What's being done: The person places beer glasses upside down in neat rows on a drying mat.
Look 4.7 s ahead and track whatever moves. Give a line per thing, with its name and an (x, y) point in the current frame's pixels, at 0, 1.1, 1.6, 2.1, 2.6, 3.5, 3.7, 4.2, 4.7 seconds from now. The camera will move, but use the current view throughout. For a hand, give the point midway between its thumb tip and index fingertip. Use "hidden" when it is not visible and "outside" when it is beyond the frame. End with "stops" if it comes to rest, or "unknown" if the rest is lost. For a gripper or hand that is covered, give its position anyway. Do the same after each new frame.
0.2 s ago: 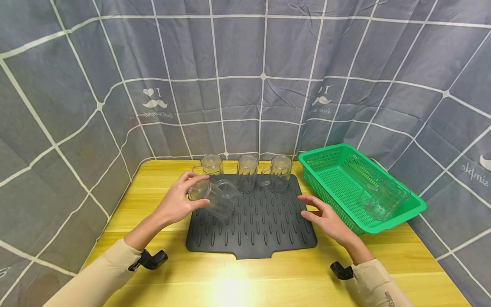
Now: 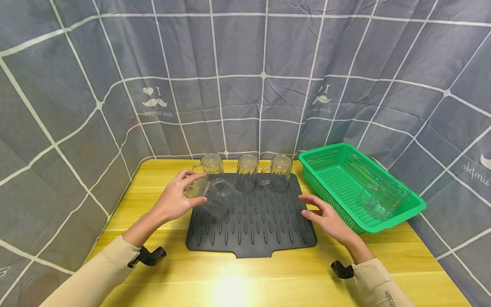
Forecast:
left hand: (205, 187) (208, 188) (212, 186) (213, 185) (218, 189) (242, 227) (243, 229) stops

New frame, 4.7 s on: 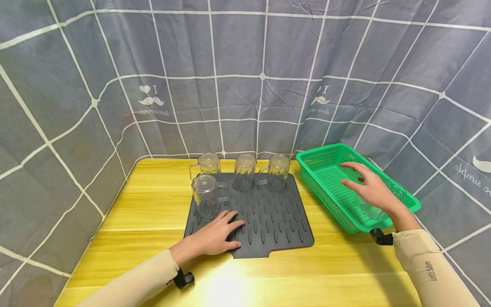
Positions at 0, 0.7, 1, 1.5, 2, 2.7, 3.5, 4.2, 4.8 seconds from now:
clear glass beer mug: (381, 201) (381, 201) (381, 201) (381, 201) (381, 201) (380, 201) (378, 200) (363, 187) (352, 180)
right hand: (338, 172) (356, 170) (361, 169) (369, 174) (372, 180) (375, 187) (374, 185) (364, 174) (357, 167)

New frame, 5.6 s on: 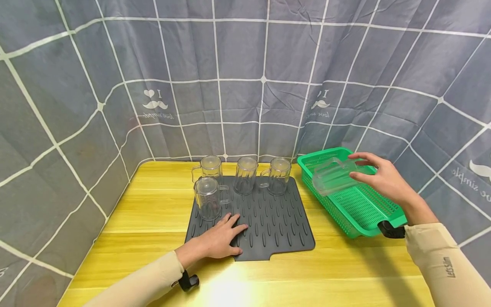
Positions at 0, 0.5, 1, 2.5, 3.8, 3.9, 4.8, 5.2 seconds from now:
clear glass beer mug: (335, 177) (327, 178) (318, 185) (289, 203) (275, 211) (275, 211) (269, 209) (263, 209)
right hand: (347, 165) (342, 168) (333, 174) (303, 192) (290, 201) (290, 201) (287, 203) (286, 206)

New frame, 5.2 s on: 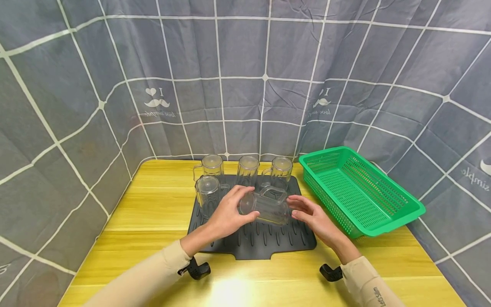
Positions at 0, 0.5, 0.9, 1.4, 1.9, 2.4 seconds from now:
clear glass beer mug: (265, 207) (256, 202) (251, 200) stops
left hand: (255, 201) (250, 194) (248, 191) (250, 188) (252, 188) (254, 188)
right hand: (288, 205) (289, 208) (291, 210) (290, 212) stops

